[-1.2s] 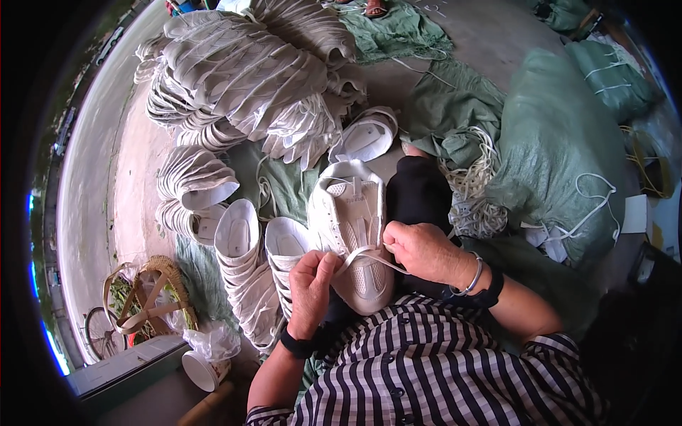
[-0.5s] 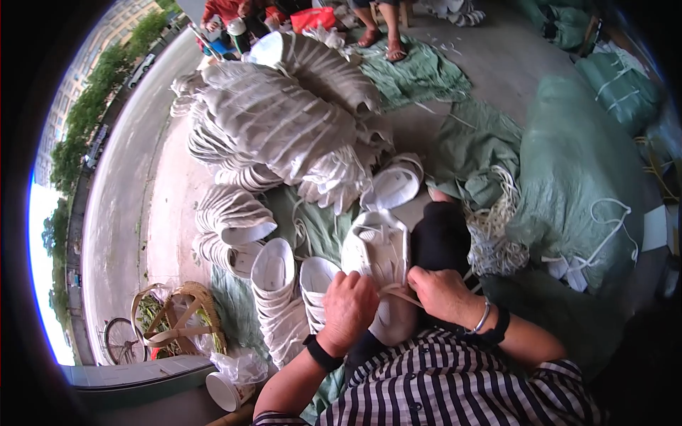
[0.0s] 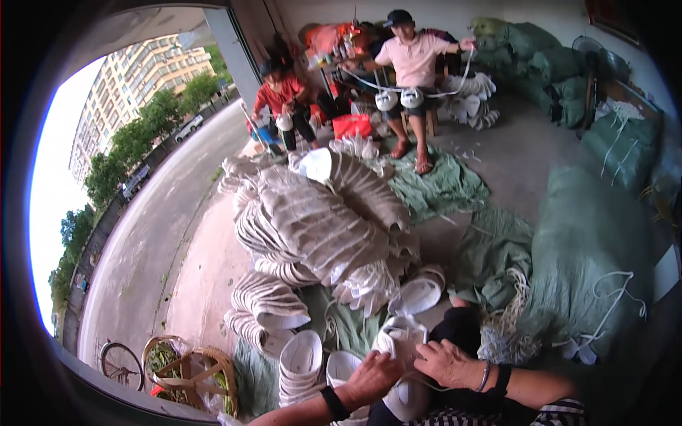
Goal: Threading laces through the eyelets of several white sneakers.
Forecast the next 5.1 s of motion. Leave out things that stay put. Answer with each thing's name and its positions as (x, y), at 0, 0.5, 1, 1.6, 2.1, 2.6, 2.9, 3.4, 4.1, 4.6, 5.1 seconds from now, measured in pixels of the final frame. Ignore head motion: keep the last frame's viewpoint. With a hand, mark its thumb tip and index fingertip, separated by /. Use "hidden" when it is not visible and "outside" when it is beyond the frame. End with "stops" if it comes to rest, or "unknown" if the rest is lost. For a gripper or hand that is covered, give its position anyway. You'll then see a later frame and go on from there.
white shoelace: (413, 376) (408, 379) (405, 382) (425, 380) (421, 380) (397, 381) (408, 369) stops
left hand: (392, 381)/(395, 377) (391, 375)/(404, 365) (405, 366)/(413, 357) (427, 370)/(421, 368) (423, 370)/(417, 367) (378, 346)/(378, 341) (207, 331)/(210, 330) (295, 352)/(297, 349) (388, 367)/(384, 364) (390, 380)/(383, 377) (384, 370)/(381, 372)
right hand: (427, 367)/(422, 363) (432, 371)/(426, 367) (430, 371)/(424, 364) (437, 371)/(438, 369) (435, 372)/(435, 365) (408, 376)/(409, 379) (581, 258)/(577, 259) (500, 316)/(493, 315) (429, 354)/(431, 352) (467, 332)/(465, 329) (432, 374)/(433, 371)

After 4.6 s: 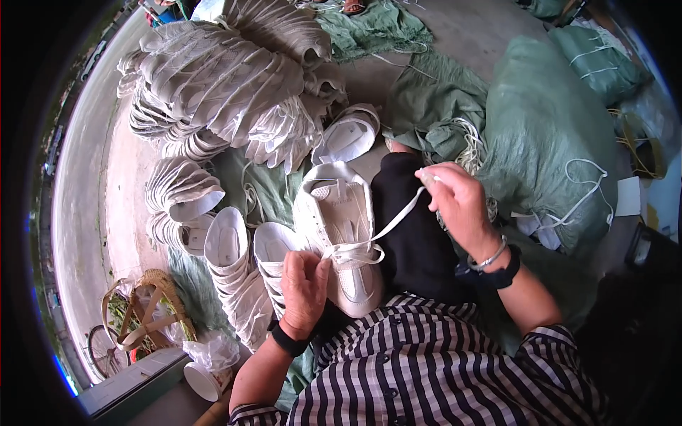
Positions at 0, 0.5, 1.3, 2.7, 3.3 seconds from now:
left hand: (326, 262)/(314, 260) (314, 250)/(309, 253) (313, 243)/(310, 244) (261, 232)/(254, 229) (263, 251)/(266, 250)
right hand: (426, 187)/(422, 183) (381, 251)/(382, 247) (376, 250)/(377, 246) (381, 245)/(385, 246) (444, 231)/(436, 231)

